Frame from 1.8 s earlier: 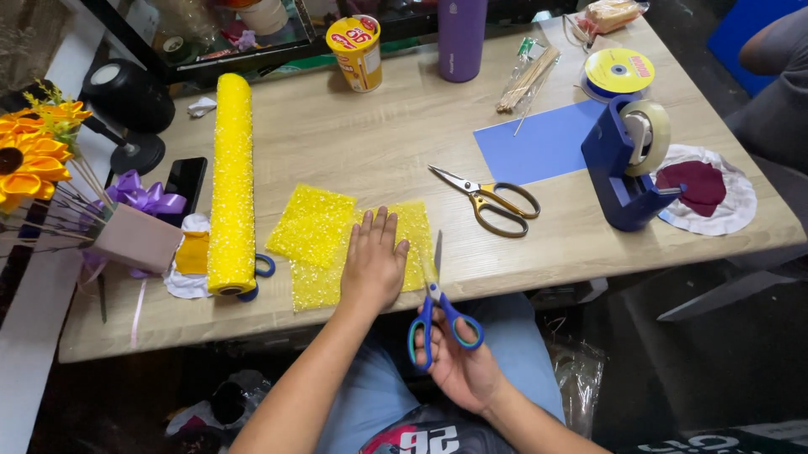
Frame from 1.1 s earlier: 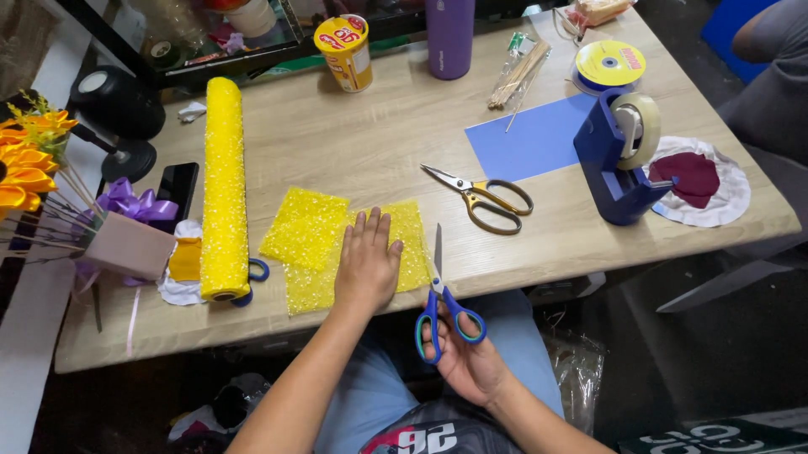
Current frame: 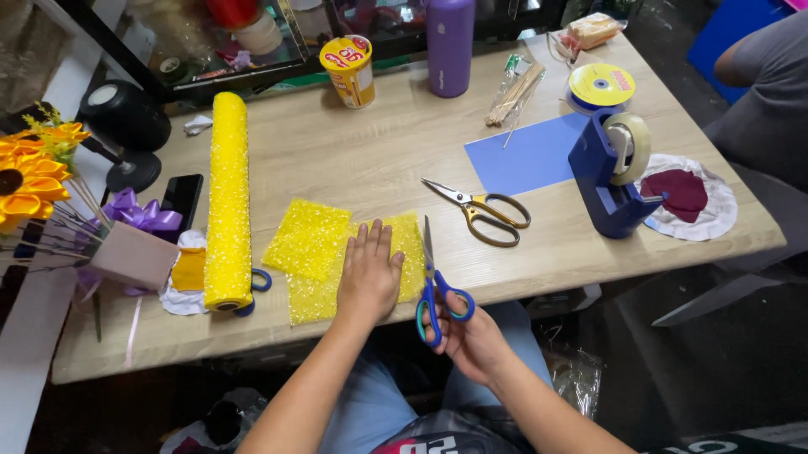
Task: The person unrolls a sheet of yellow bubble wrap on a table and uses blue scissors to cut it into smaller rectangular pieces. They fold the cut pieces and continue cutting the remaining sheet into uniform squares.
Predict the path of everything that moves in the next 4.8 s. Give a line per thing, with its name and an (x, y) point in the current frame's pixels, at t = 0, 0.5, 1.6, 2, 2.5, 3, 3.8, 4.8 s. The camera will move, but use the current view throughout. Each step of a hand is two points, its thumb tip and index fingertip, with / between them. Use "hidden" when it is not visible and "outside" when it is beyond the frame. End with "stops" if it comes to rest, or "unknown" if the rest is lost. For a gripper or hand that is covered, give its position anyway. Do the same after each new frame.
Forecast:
blue-handled scissors: (434, 285) (429, 285) (423, 260) (435, 255) (553, 212) stops
small yellow bubble wrap square: (308, 240) (308, 240) (308, 240) (308, 240) (308, 240) (313, 233) (289, 256) (289, 256)
larger yellow bubble wrap sheet: (356, 270) (356, 270) (356, 270) (356, 270) (356, 270) (356, 270) (371, 259) (415, 251)
left hand: (401, 253)/(387, 226) (401, 253)/(387, 226) (402, 252)/(388, 228) (401, 252)/(388, 229) (403, 247)/(391, 226) (316, 244)/(306, 230) (331, 270)/(324, 264) (389, 272)/(380, 276)
right hand: (448, 292)/(423, 300) (438, 294)/(429, 304) (430, 263)/(420, 279) (441, 262)/(435, 273) (569, 237)/(576, 222) (409, 308)/(395, 282) (403, 341)/(389, 293) (461, 258)/(464, 258)

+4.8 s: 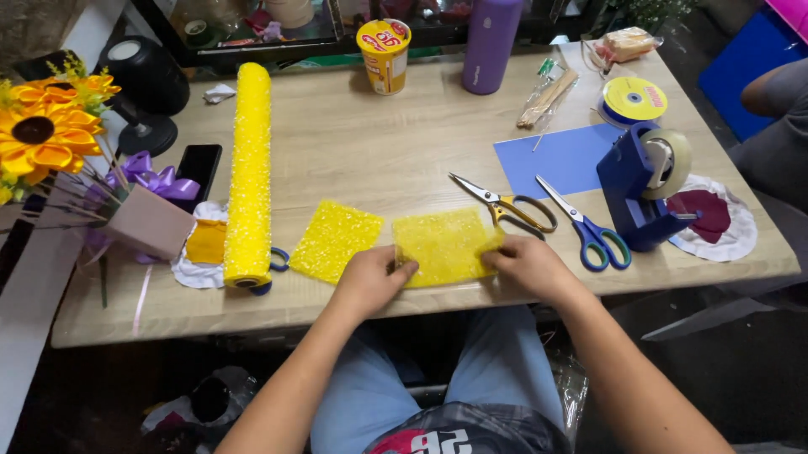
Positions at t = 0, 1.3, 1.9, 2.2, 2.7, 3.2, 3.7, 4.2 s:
blue-handled scissors: (585, 226) (585, 226) (585, 226) (585, 226) (585, 226) (585, 227) (567, 273) (474, 351)
larger yellow bubble wrap sheet: (444, 247) (433, 243) (442, 242) (440, 243) (447, 258) (426, 259) (372, 232) (373, 227)
left hand: (414, 266)/(402, 269) (416, 236)/(411, 208) (441, 243)/(442, 223) (441, 245)/(440, 222) (426, 245)/(432, 228) (416, 259)/(412, 242) (364, 238)/(362, 217) (363, 232)/(365, 216)
right hand: (487, 259)/(488, 259) (476, 232)/(477, 230) (473, 231)/(483, 205) (441, 251)/(451, 220) (476, 273)/(472, 237) (595, 252)/(608, 235) (576, 297)/(561, 317) (511, 388)/(462, 380)

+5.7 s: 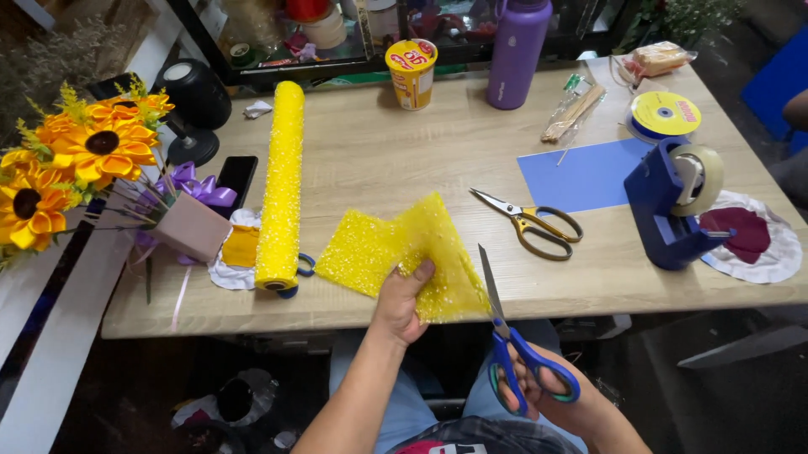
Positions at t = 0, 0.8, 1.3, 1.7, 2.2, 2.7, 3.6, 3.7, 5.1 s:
blue-handled scissors: (508, 338) (502, 321) (503, 316) (491, 338) (486, 314) (576, 231) (590, 213) stops
larger yellow bubble wrap sheet: (438, 259) (451, 287) (444, 287) (431, 283) (441, 306) (431, 264) (442, 217) (442, 217) (437, 224)
left hand: (430, 264)/(427, 237) (445, 291)/(449, 268) (433, 290)/(435, 266) (419, 285)/(420, 255) (439, 305)/(445, 281) (425, 266)/(419, 252) (404, 199)/(396, 178) (396, 238)/(384, 213) (420, 217)/(416, 208)
right hand: (539, 366)/(492, 359) (528, 356)/(489, 351) (535, 347)/(489, 335) (522, 369)/(492, 373) (507, 348)/(484, 353) (588, 258)/(602, 255) (499, 230)/(496, 212) (477, 210)/(486, 192) (472, 212)/(471, 201)

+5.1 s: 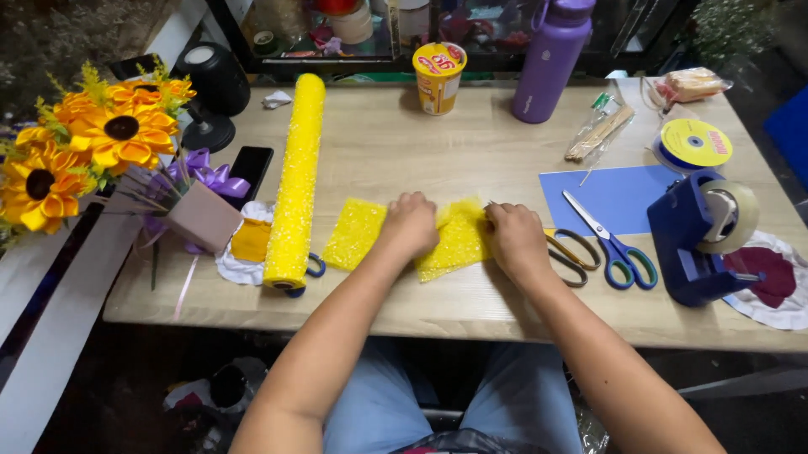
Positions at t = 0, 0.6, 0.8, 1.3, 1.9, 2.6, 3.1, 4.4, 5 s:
gold-handled scissors: (547, 242) (538, 237) (542, 238) (578, 210) (514, 364) hidden hidden hidden hidden
larger yellow bubble wrap sheet: (453, 238) (376, 219) (379, 220) (370, 229) stops
thin translucent yellow wrap piece: hidden hidden hidden (366, 199) (376, 187) (396, 298) (403, 269) (496, 284) (507, 284)
left hand: (434, 227)/(430, 217) (355, 237)/(331, 211) (350, 226)/(340, 213) (332, 203)/(327, 203) (343, 186)/(338, 191) (359, 282)/(363, 283) (385, 239)/(385, 236) (471, 308)/(467, 281) (491, 281)/(478, 250)
right hand: (488, 227)/(487, 216) (544, 246)/(553, 234) (554, 250)/(561, 235) (582, 229)/(589, 232) (527, 370)/(532, 350) (552, 345)/(561, 342) (525, 350)/(528, 339) (539, 271)/(547, 234) (529, 284)/(547, 258)

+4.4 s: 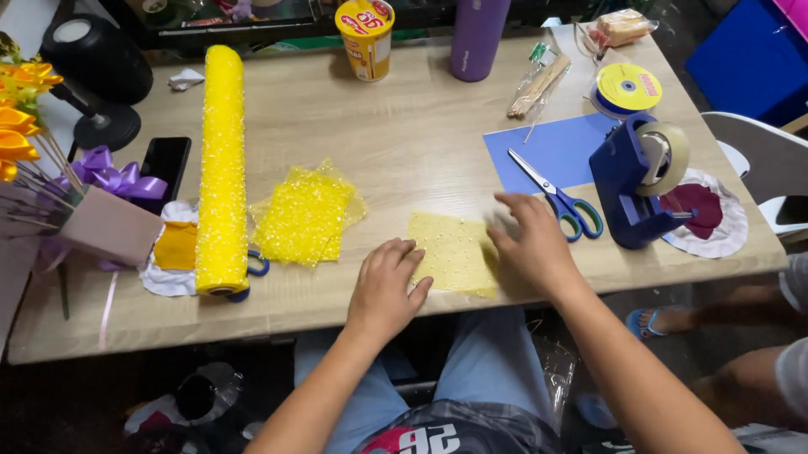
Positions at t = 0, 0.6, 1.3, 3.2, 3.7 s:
thin translucent yellow wrap piece: (452, 253) (463, 251) (466, 233) (429, 251) (422, 259)
left hand: (430, 282)/(422, 255) (446, 252)/(430, 221) (475, 249)/(447, 222) (413, 252)/(421, 228) (400, 238)/(403, 216)
right hand: (492, 234)/(497, 196) (484, 249)/(499, 219) (487, 235)/(502, 229) (501, 381)/(483, 348) (463, 254)/(459, 230)

